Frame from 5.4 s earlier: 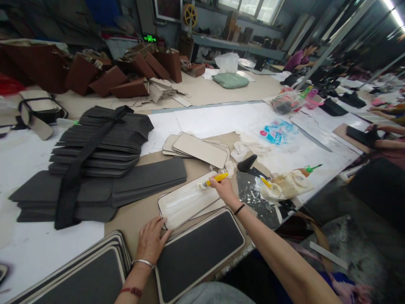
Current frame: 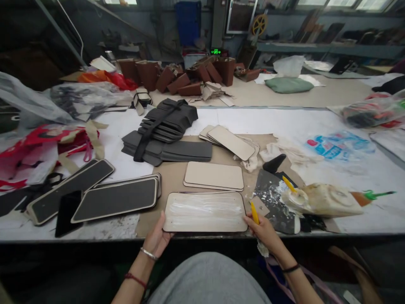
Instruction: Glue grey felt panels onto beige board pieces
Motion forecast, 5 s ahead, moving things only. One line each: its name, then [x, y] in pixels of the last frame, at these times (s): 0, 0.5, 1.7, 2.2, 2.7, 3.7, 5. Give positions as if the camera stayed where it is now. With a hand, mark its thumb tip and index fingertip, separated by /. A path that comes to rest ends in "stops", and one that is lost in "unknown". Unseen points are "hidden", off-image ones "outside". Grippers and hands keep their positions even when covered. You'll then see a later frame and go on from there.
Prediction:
yellow-handled glue brush: [254, 214] hidden [208, 145] [195, 150] [189, 152] [195, 140] [245, 213]
grey felt panel: [188, 149] [188, 149] [188, 149] [181, 148] [182, 146] [183, 139] [205, 211]
left hand: [167, 212]/[174, 208] [169, 207]/[171, 210] [186, 168]/[188, 160] [189, 147]/[192, 150] [183, 144]/[183, 151] [164, 144]/[155, 134] [178, 207]/[172, 215]

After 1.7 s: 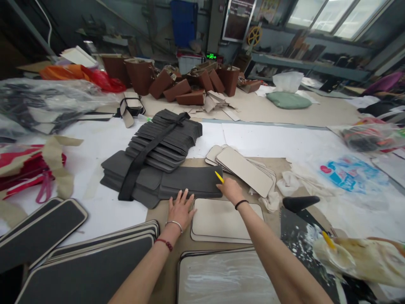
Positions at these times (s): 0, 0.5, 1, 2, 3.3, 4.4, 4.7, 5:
yellow-handled glue brush: [220, 177] [207, 190] [200, 195] [263, 263] [280, 288] [279, 285] [278, 285] [275, 282]
grey felt panel: [190, 180] [186, 183] [188, 184] [207, 207] [225, 287] [228, 286] [223, 288] [222, 286]
left hand: [193, 210]/[193, 196] [200, 187]/[203, 188] [196, 190]/[193, 197] [183, 240]/[162, 208] [188, 294]/outside [189, 292]/[178, 303] [191, 293]/[178, 301] [190, 293]/[178, 299]
right hand: [219, 186]/[223, 185] [214, 192]/[215, 191] [202, 198]/[206, 197] [244, 262]/[233, 234] [278, 290]/[279, 294] [275, 287]/[276, 289] stops

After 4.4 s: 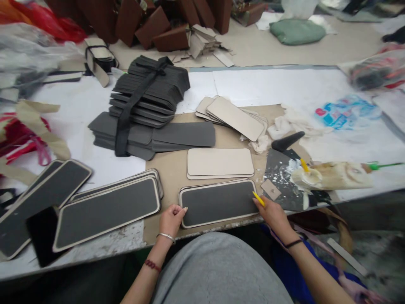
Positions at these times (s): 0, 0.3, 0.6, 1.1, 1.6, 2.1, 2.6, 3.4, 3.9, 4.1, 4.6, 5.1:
yellow-handled glue brush: [259, 199] [258, 199] [256, 198] [265, 196] [266, 197] [265, 196] [264, 196] [268, 196] [254, 162] [254, 156] [264, 149] [286, 192]
beige board piece: [220, 161] [220, 161] [220, 161] [220, 161] [220, 161] [220, 161] [220, 161] [220, 161] [218, 162] [218, 160] [222, 157] [223, 194]
left hand: [188, 207]/[182, 215] [189, 207]/[182, 214] [189, 208]/[182, 214] [190, 207]/[181, 214] [186, 208]/[179, 210] [186, 208]/[180, 210] [185, 209]/[180, 211] [185, 207]/[179, 210] [193, 167]/[190, 166] [193, 166]/[189, 164] [188, 162]/[187, 165] [181, 189]/[174, 182]
right hand: [255, 200]/[257, 202] [256, 200]/[257, 202] [257, 201]/[257, 203] [261, 198]/[262, 201] [257, 201]/[260, 204] [258, 201]/[260, 204] [257, 201]/[260, 204] [261, 198]/[263, 200] [251, 165]/[253, 167] [251, 163]/[254, 164] [256, 154]/[260, 155] [270, 191]/[280, 195]

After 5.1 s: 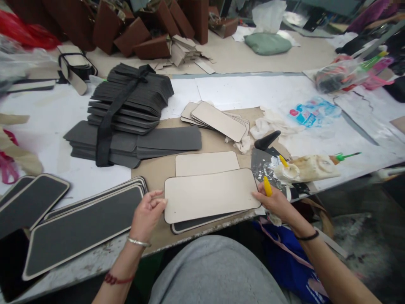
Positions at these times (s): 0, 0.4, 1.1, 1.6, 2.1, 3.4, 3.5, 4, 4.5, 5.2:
yellow-handled glue brush: [268, 187] [258, 197] [219, 196] [208, 196] [254, 187] [295, 167] [293, 169] [345, 193] [198, 209] [219, 191]
beige board piece: [211, 195] [210, 207] [208, 203] stops
left hand: [168, 193]/[161, 188] [173, 215]/[168, 212] [180, 232]/[178, 221] [179, 234]/[180, 224] [179, 232]/[180, 224] [182, 235]/[181, 223] [182, 234]/[182, 224] [181, 232]/[181, 222] [174, 234]/[178, 224] [177, 235]/[179, 226]
right hand: [254, 188]/[263, 191] [248, 201]/[253, 203] [213, 189]/[213, 197] [202, 194]/[203, 196] [249, 185]/[249, 186] [298, 178]/[295, 178] [297, 179]/[295, 178] [331, 186]/[337, 194] [191, 206]/[195, 205] [217, 188]/[217, 188]

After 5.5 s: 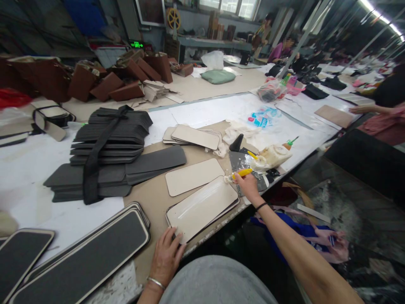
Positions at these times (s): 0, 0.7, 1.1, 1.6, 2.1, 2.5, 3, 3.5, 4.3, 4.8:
yellow-handled glue brush: [240, 174] [191, 222] [200, 209] [223, 203] [241, 194] [220, 211] [224, 200] [191, 199] [216, 190] [244, 174]
right hand: [235, 173]/[235, 175] [186, 222]/[187, 225] [192, 211]/[196, 212] [216, 204]/[219, 204] [237, 191]/[240, 193] [218, 208]/[216, 207] [220, 203]/[218, 201] [185, 200]/[184, 203] [211, 190]/[213, 192] [236, 174]/[236, 175]

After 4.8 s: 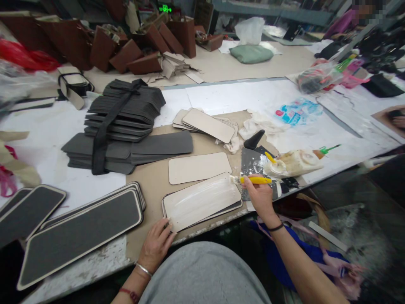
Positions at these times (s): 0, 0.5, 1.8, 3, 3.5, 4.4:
yellow-handled glue brush: [252, 180] [250, 185] [179, 195] [223, 152] [190, 140] [243, 188]
grey felt panel: [161, 144] [161, 144] [161, 144] [161, 144] [161, 146] [202, 201]
left hand: [172, 233]/[172, 226] [172, 233]/[172, 226] [172, 233]/[173, 226] [166, 170]/[162, 167] [172, 159]/[170, 161] [172, 215]/[166, 228]
right hand: [243, 178]/[244, 179] [247, 183]/[247, 185] [175, 193]/[177, 195] [220, 155]/[223, 157] [185, 145]/[187, 149] [238, 192]/[240, 196]

